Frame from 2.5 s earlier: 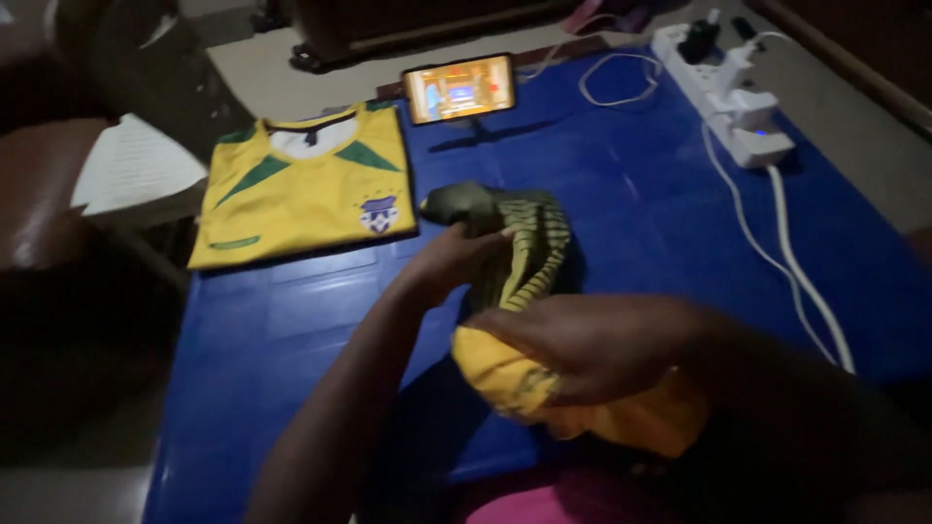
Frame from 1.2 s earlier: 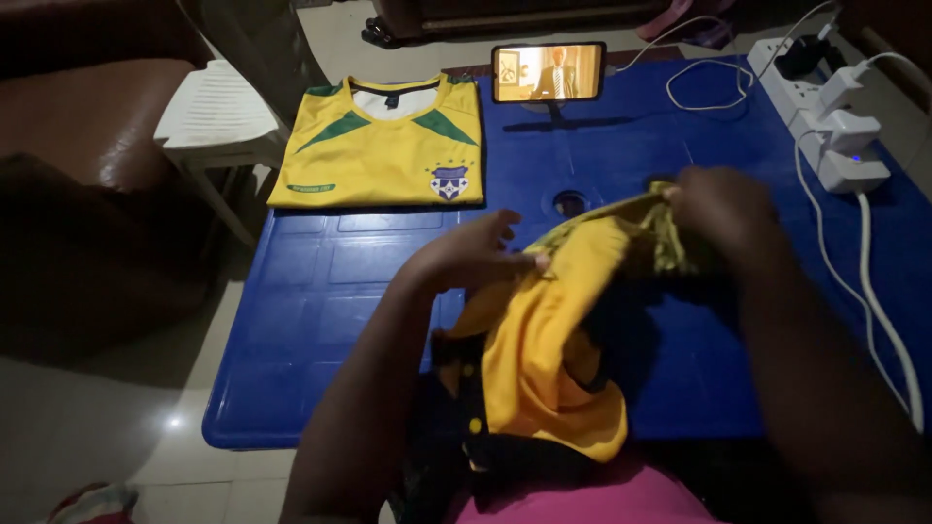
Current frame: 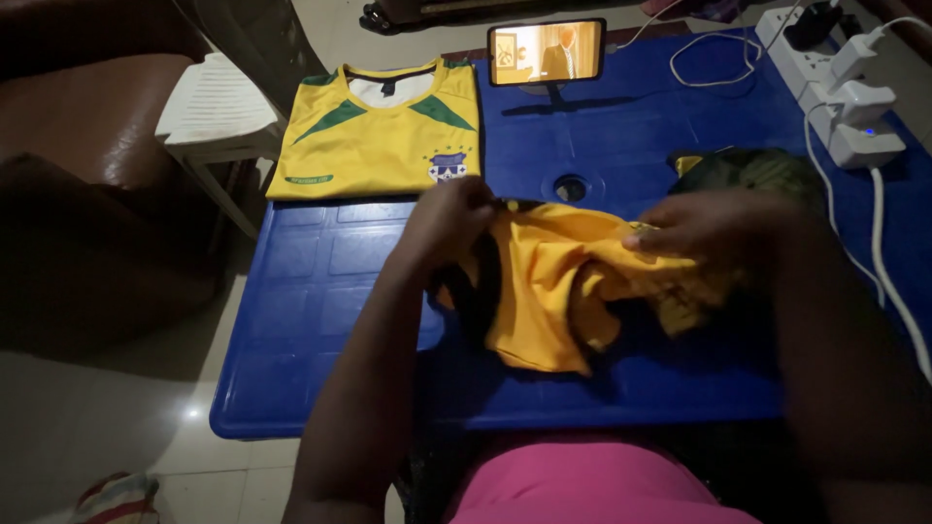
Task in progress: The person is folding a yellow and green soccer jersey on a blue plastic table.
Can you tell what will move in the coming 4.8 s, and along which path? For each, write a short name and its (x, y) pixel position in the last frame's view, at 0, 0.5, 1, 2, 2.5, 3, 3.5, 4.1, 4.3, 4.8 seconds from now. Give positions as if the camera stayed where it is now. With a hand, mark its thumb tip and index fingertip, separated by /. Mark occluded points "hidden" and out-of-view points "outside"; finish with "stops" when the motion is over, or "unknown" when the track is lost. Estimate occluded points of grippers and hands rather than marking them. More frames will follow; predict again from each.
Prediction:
yellow and dark green striped jersey with black collar: (612, 269) (626, 283) (634, 294) (622, 288) (597, 269) (618, 297) (620, 261) (595, 275) (607, 225) (603, 202)
left hand: (493, 214)/(488, 204) (528, 197)/(524, 203) (538, 222)/(536, 212) (454, 175)/(455, 157) (402, 136)/(412, 129) (490, 184)/(483, 171) (566, 245)/(528, 215) (502, 171)/(504, 171) (533, 223)/(501, 182) (492, 215)/(486, 207)
right hand: (626, 242)/(651, 253) (582, 246)/(563, 229) (574, 240)/(564, 220) (576, 260)/(575, 220) (625, 264)/(599, 268) (564, 270)/(558, 232) (608, 164)/(606, 174) (572, 281)/(568, 226) (638, 193)/(642, 172) (658, 190)/(654, 151)

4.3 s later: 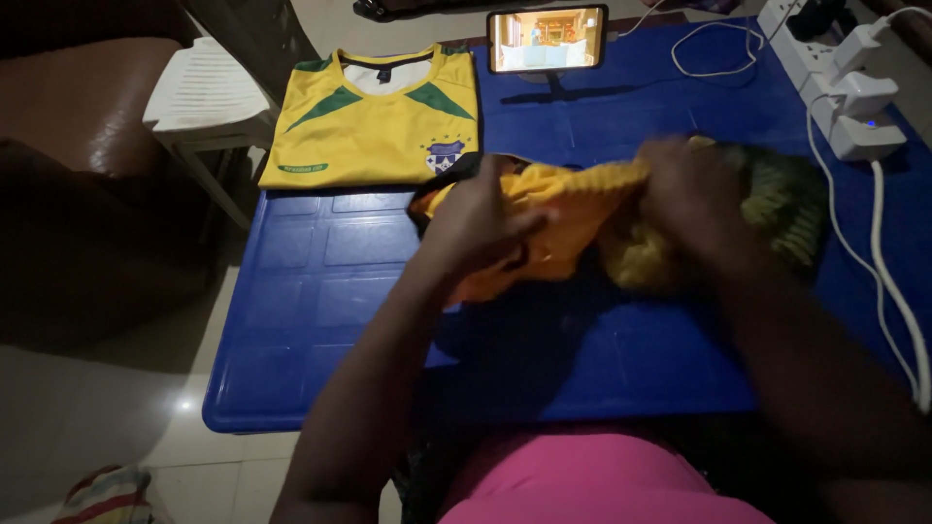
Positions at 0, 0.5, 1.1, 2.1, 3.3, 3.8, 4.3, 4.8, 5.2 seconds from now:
yellow and dark green striped jersey with black collar: (612, 218) (607, 196) (600, 183) (627, 219) (604, 307) (608, 306) (612, 304) (611, 314) (603, 294)
left hand: (537, 215)/(505, 174) (495, 207)/(489, 199) (494, 188)/(495, 153) (491, 172)/(509, 175) (426, 151)/(438, 145) (522, 182)/(518, 157) (521, 223)/(531, 214) (521, 199)/(525, 173) (462, 193)/(454, 186)
right hand: (642, 187)/(647, 165) (662, 184)/(659, 144) (615, 208)/(622, 108) (591, 295)/(549, 252) (549, 309)/(526, 305) (598, 222)/(585, 182) (575, 257)/(558, 220) (601, 229)/(603, 228) (642, 135)/(640, 109)

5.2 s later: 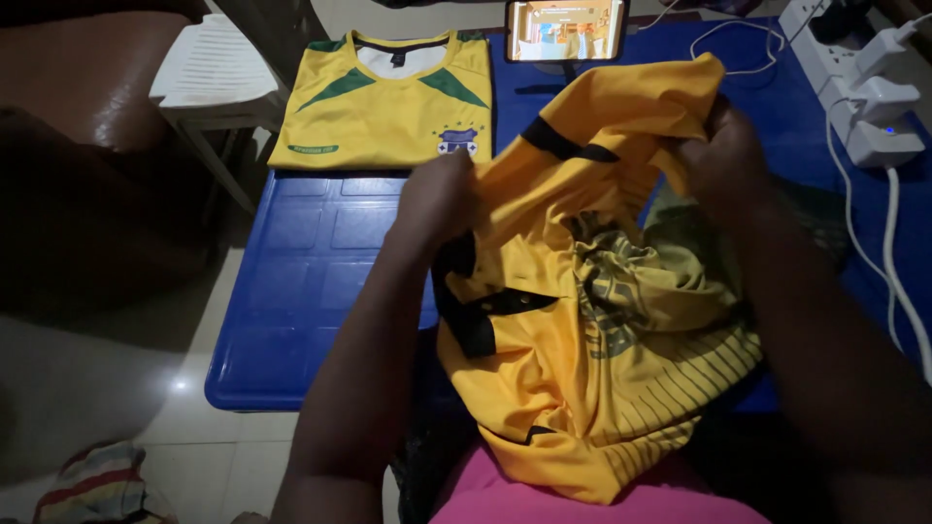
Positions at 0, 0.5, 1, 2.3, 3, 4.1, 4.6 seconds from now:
yellow and dark green striped jersey with black collar: (612, 291) (595, 297) (540, 299) (487, 288) (485, 281) (543, 285) (567, 303)
left hand: (473, 183)/(465, 176) (398, 188)/(381, 193) (263, 174)/(245, 183) (268, 223)/(252, 227) (572, 331)/(575, 321) (583, 408)/(591, 391) (624, 193)/(626, 198)
right hand: (660, 132)/(659, 105) (616, 192)/(612, 172) (520, 196)/(517, 174) (662, 318)/(662, 314) (718, 285)/(725, 262) (813, 241)/(792, 199) (830, 112)/(841, 111)

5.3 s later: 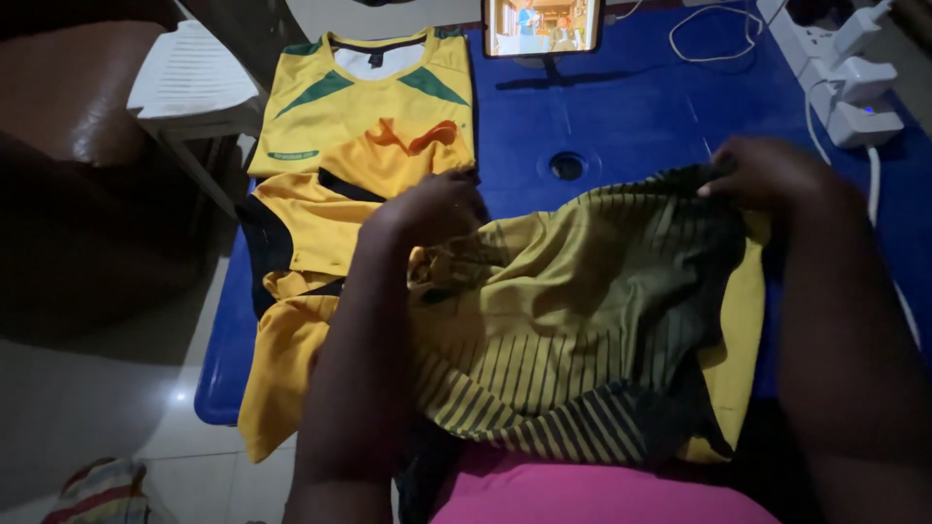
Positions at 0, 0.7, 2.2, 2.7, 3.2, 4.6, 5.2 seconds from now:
yellow and dark green striped jersey with black collar: (517, 298) (503, 281) (504, 277) (502, 284) (505, 280) (514, 293) (514, 293)
left hand: (468, 223)/(481, 217) (368, 156)/(351, 148) (720, 427)/(723, 409) (673, 395)/(702, 366) (749, 437)/(768, 411) (527, 169)/(521, 159) (525, 161)/(513, 150)
right hand: (707, 194)/(721, 160) (721, 148)/(737, 123) (688, 149)/(703, 148) (696, 199)/(706, 197) (680, 193)/(701, 195) (720, 117)/(745, 94) (748, 105)/(739, 102)

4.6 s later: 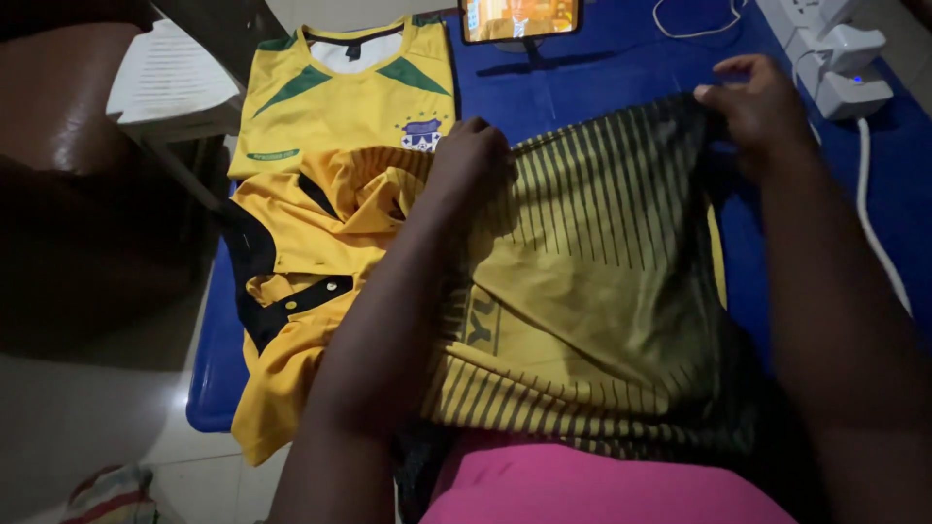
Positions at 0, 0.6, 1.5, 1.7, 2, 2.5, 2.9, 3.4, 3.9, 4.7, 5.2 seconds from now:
yellow and dark green striped jersey with black collar: (502, 284) (501, 283) (500, 289) (499, 290) (498, 288) (496, 290) (494, 299) stops
left hand: (508, 158)/(502, 148) (504, 151)/(491, 140) (489, 154)/(480, 149) (489, 148)/(476, 148) (488, 144)/(469, 146) (486, 166)/(484, 149) (582, 192)/(579, 179) (589, 193)/(573, 177) (594, 178)/(582, 178) (591, 181)/(578, 174) (591, 178)/(585, 167)
right hand: (697, 97)/(722, 72) (723, 83)/(715, 80) (711, 104)/(724, 92) (717, 92)/(733, 79) (722, 82)/(732, 73) (671, 102)/(672, 99) (619, 152)/(616, 148) (631, 152)/(631, 135) (632, 159)/(622, 133) (621, 165)/(617, 157) (609, 173)/(604, 166)

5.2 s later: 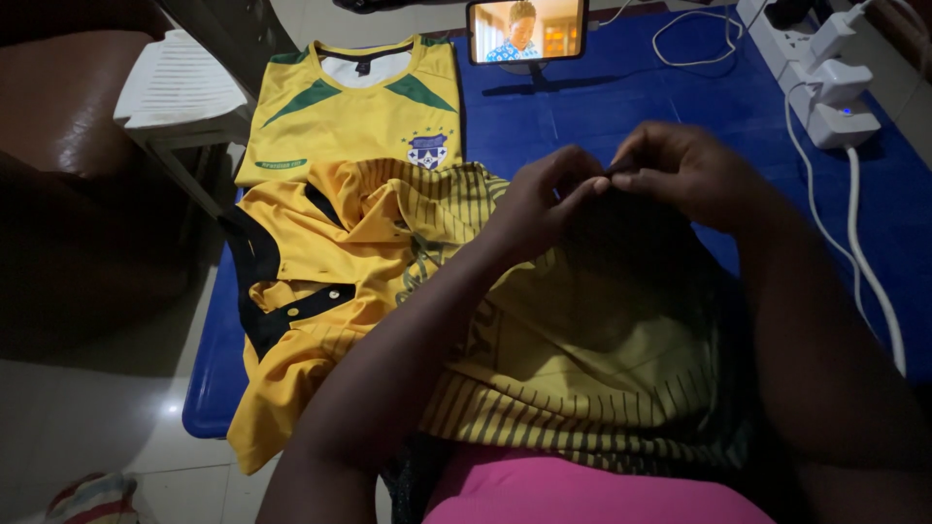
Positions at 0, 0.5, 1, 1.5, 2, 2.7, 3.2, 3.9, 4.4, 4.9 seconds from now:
right hand: (621, 182)/(616, 175) (623, 177)/(620, 177) (624, 178)/(607, 175) (620, 185)/(602, 184) (618, 187)/(602, 187) (617, 185)/(603, 187) (616, 186)/(602, 187) (606, 191)/(608, 195) stops

